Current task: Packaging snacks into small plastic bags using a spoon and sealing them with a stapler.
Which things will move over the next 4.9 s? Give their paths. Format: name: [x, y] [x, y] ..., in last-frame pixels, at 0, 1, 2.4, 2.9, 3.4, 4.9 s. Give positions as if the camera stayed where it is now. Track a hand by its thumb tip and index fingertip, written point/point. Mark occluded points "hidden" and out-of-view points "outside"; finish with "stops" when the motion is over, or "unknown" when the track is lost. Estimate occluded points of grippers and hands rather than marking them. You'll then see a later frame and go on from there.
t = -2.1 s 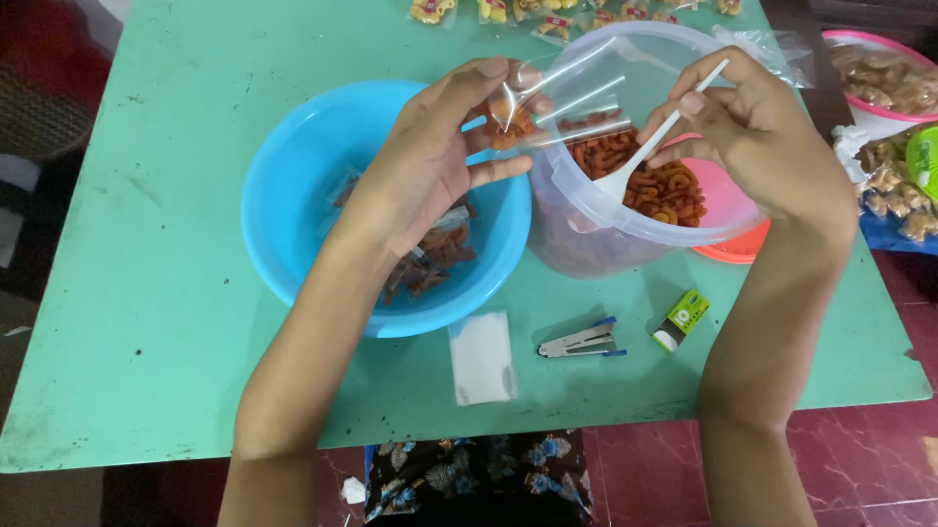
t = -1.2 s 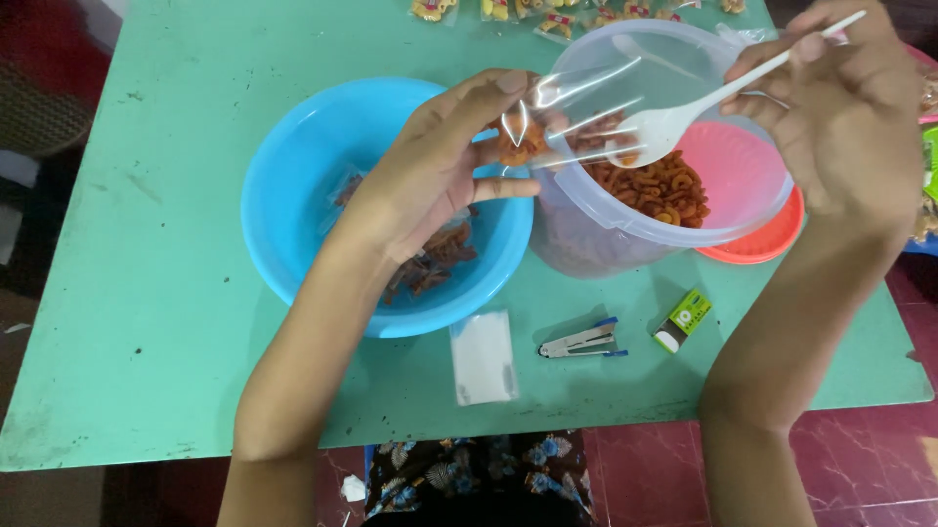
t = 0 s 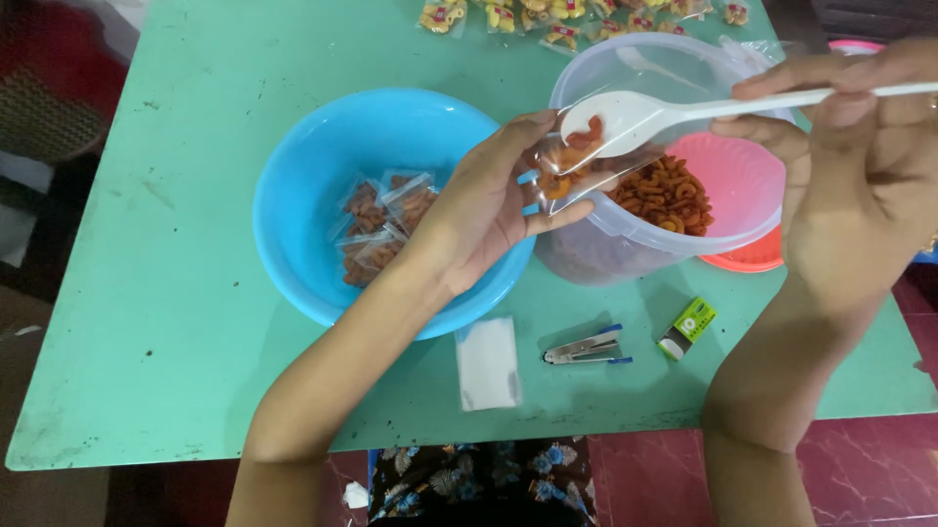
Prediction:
white plastic spoon: [740, 107] [742, 126] [819, 67] [665, 157] [679, 170] [615, 177]
small clear plastic bag with orange snacks: [589, 155] [593, 150] [582, 124] [546, 88] [563, 110] [575, 115]
left hand: [544, 123]/[569, 130] [546, 122]/[582, 121] [533, 108]/[557, 100] [502, 103]/[512, 58] [533, 113]/[539, 80] [535, 115]/[545, 81]
right hand: [855, 91]/[832, 71] [869, 115]/[868, 112] outside/[910, 47] [690, 129]/[667, 138] [713, 136]/[684, 146] [635, 159]/[624, 169]

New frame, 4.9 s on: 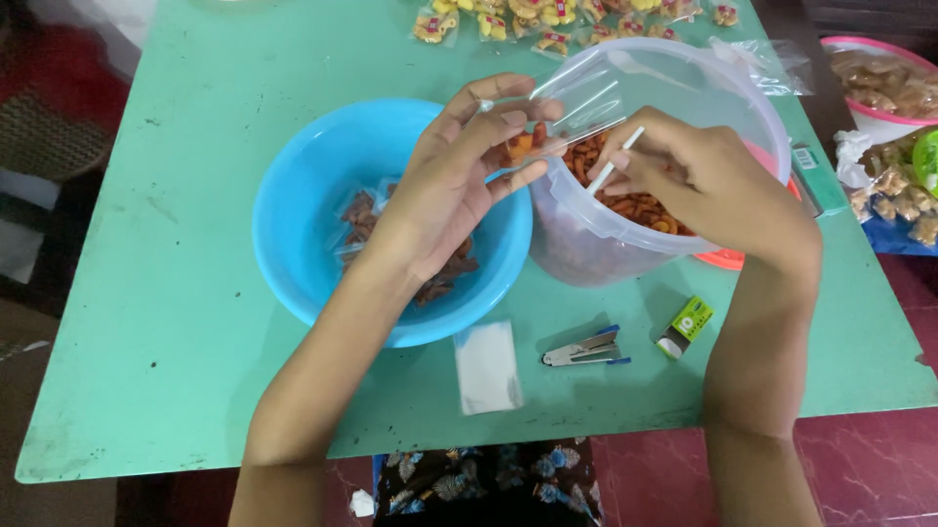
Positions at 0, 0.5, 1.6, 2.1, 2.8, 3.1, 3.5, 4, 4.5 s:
white plastic spoon: [601, 179] [610, 185] [694, 97] [762, 67] [735, 106] [726, 146] [765, 126] [727, 138] [724, 133]
small clear plastic bag with orange snacks: [557, 120] [554, 122] [556, 128] [556, 135] [593, 155] [599, 168] [613, 156] [607, 159] [600, 150]
left hand: [517, 121]/[528, 88] [519, 120]/[532, 90] [514, 122]/[525, 93] [503, 110]/[532, 104] [527, 133]/[576, 126] [546, 139]/[594, 136] [587, 181]/[605, 108] [605, 195]/[616, 133] [597, 185]/[606, 118]
right hand: [619, 161]/[609, 171] [633, 152]/[620, 159] [757, 48]/[754, 52] [871, 22]/[852, 30] [901, 98]/[833, 88] [870, 115]/[869, 118] [932, 104]/[897, 111] [889, 120]/[874, 134] [884, 136]/[866, 128]

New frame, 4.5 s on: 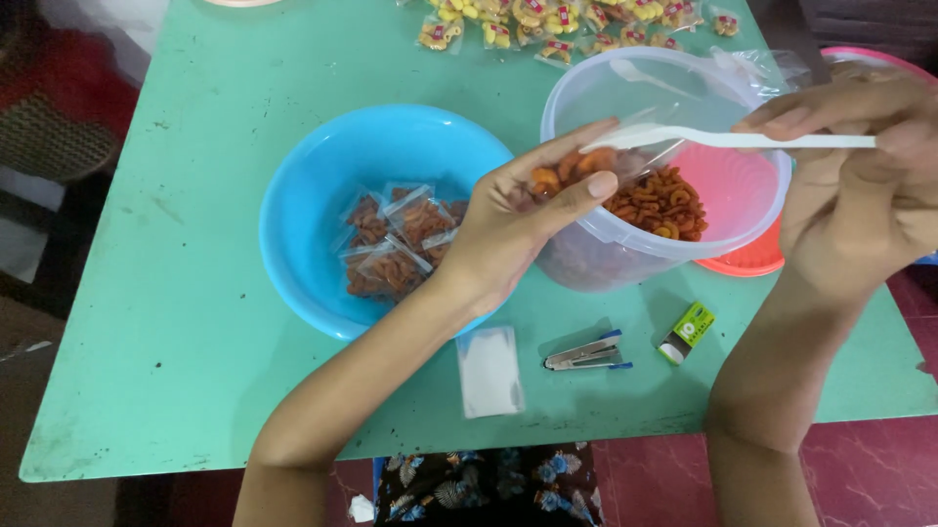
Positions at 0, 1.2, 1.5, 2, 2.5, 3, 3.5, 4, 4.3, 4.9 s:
white plastic spoon: [725, 141] [721, 126] [802, 90] [612, 150] [610, 192] [611, 193] [637, 206] [647, 209] [636, 214] [642, 193]
small clear plastic bag with orange snacks: [604, 157] [593, 153] [587, 146] [562, 137] [577, 141] [584, 147] [591, 154] stops
left hand: [601, 191]/[610, 126] [587, 178]/[594, 124] [580, 177]/[589, 118] [564, 160]/[562, 116] [574, 170]/[581, 124] [585, 174]/[589, 127] [590, 178]/[597, 135] [593, 183]/[603, 137] stops
right hand: [883, 145]/[865, 137] [897, 124]/[873, 99] [927, 107]/[874, 75] [648, 134]/[637, 136] [637, 161]/[625, 164] [635, 168]/[613, 167] [658, 176]/[642, 180] [674, 174]/[654, 182] [664, 192]/[670, 203] [674, 160]/[655, 163]

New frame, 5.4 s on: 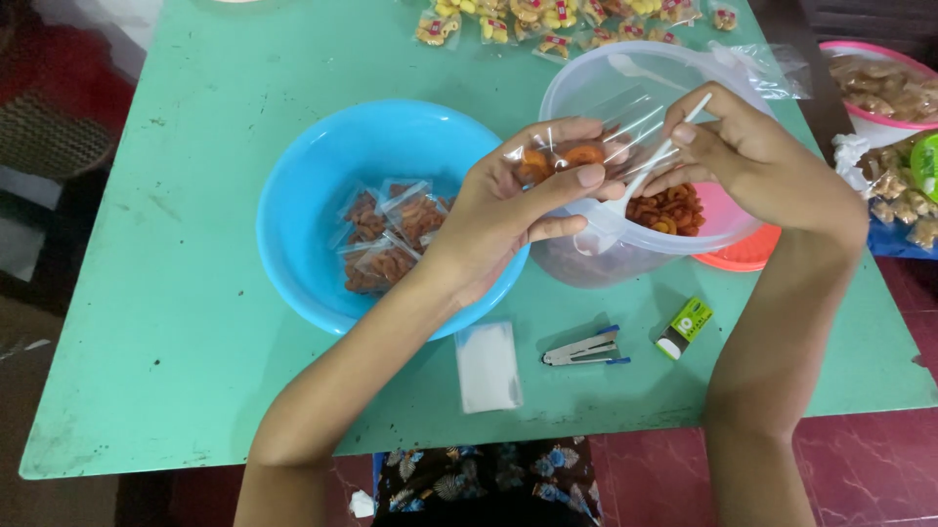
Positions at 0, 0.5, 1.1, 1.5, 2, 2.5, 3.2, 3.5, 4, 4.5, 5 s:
white plastic spoon: [639, 177] [666, 144] [776, 60] [756, 76] [749, 116] [753, 127] [749, 108] [744, 111] [743, 120] [806, 77] [627, 143]
small clear plastic bag with orange snacks: [589, 148] [575, 146] [574, 158] [580, 161] [596, 151] [599, 159] [594, 149] [584, 149] [588, 155] [570, 136] [552, 113]
left hand: [587, 180]/[597, 129] [576, 170]/[569, 116] [531, 131]/[571, 129] [538, 138]/[577, 129] [550, 140]/[585, 146] [558, 137]/[605, 136] [581, 177]/[592, 131] [585, 178]/[599, 139] [586, 190]/[587, 126] [571, 171]/[585, 132] [544, 145]/[563, 121]
right hand: [673, 134]/[664, 138] [705, 96]/[704, 107] [854, 21]/[847, 31] [848, 47]/[839, 50] [855, 99]/[852, 100] [865, 115]/[866, 103] [884, 91]/[865, 84] [860, 94]/[802, 88] [877, 109]/[840, 94] [928, 103]/[866, 69] [659, 116]/[644, 121]

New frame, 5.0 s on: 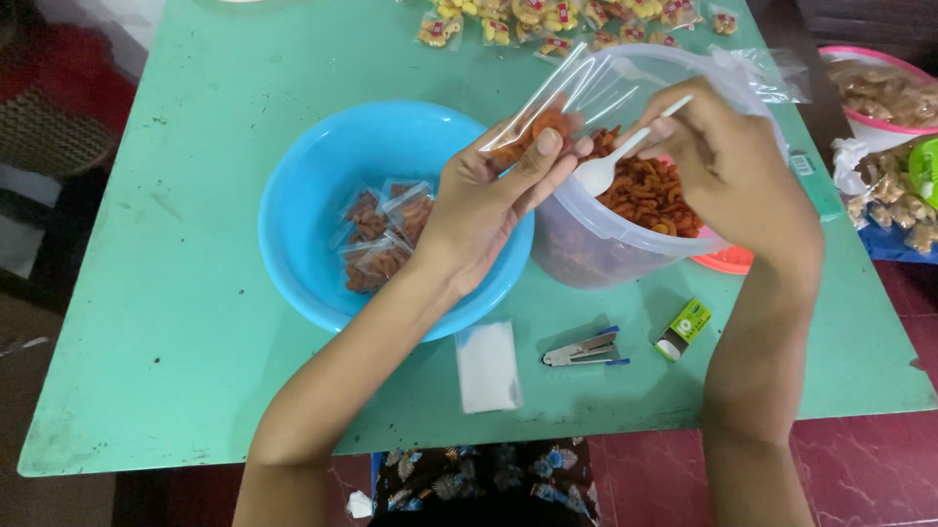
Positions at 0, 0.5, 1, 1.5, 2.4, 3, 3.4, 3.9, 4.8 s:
white plastic spoon: [630, 145] [618, 168] [627, 187] [636, 165] [646, 167] [665, 124] [718, 92] [627, 171] [607, 168]
small clear plastic bag with orange snacks: [557, 114] [563, 115] [571, 121] [572, 119] [573, 124] [584, 127] [572, 132] [573, 136] [574, 142]
left hand: [549, 146]/[567, 122] [563, 153]/[581, 117] [566, 164]/[582, 117] [567, 156]/[575, 114] [567, 162]/[576, 119] [531, 129]/[571, 117] [516, 124]/[555, 111] [521, 128]/[557, 115] [526, 130]/[566, 121]
right hand: [663, 119]/[648, 123] [640, 139]/[632, 147] [657, 142]/[649, 150] [672, 127]/[663, 134] [690, 118]/[683, 131] [726, 74]/[715, 93] [792, 54]/[782, 63] [658, 133]/[644, 142] [633, 134]/[627, 147]

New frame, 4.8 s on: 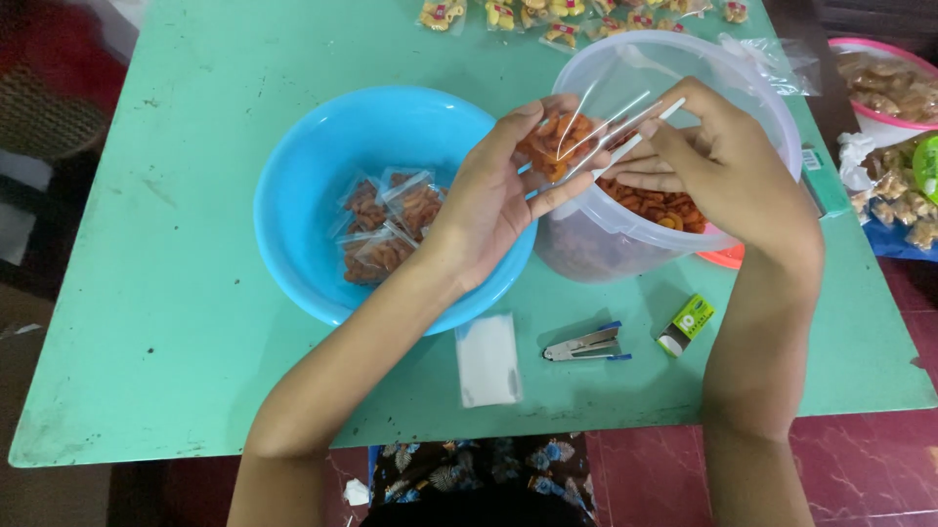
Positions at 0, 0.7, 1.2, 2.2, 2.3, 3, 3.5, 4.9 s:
white plastic spoon: [616, 157] [660, 136] [641, 141] [719, 100] [741, 87] [788, 54] [783, 81] hidden
left hand: [534, 115]/[575, 106] [529, 113]/[568, 103] [527, 111]/[569, 96] [521, 107]/[557, 98] [521, 107]/[558, 99] [535, 111]/[581, 103] [559, 120]/[589, 101] [564, 133]/[593, 87]
right hand: [644, 122]/[637, 135] [709, 92]/[702, 103] [682, 104]/[680, 112] [792, 65]/[786, 66] [816, 54]/[809, 59] [937, 56]/[897, 42] [924, 78]/[889, 65] [694, 129]/[659, 82]

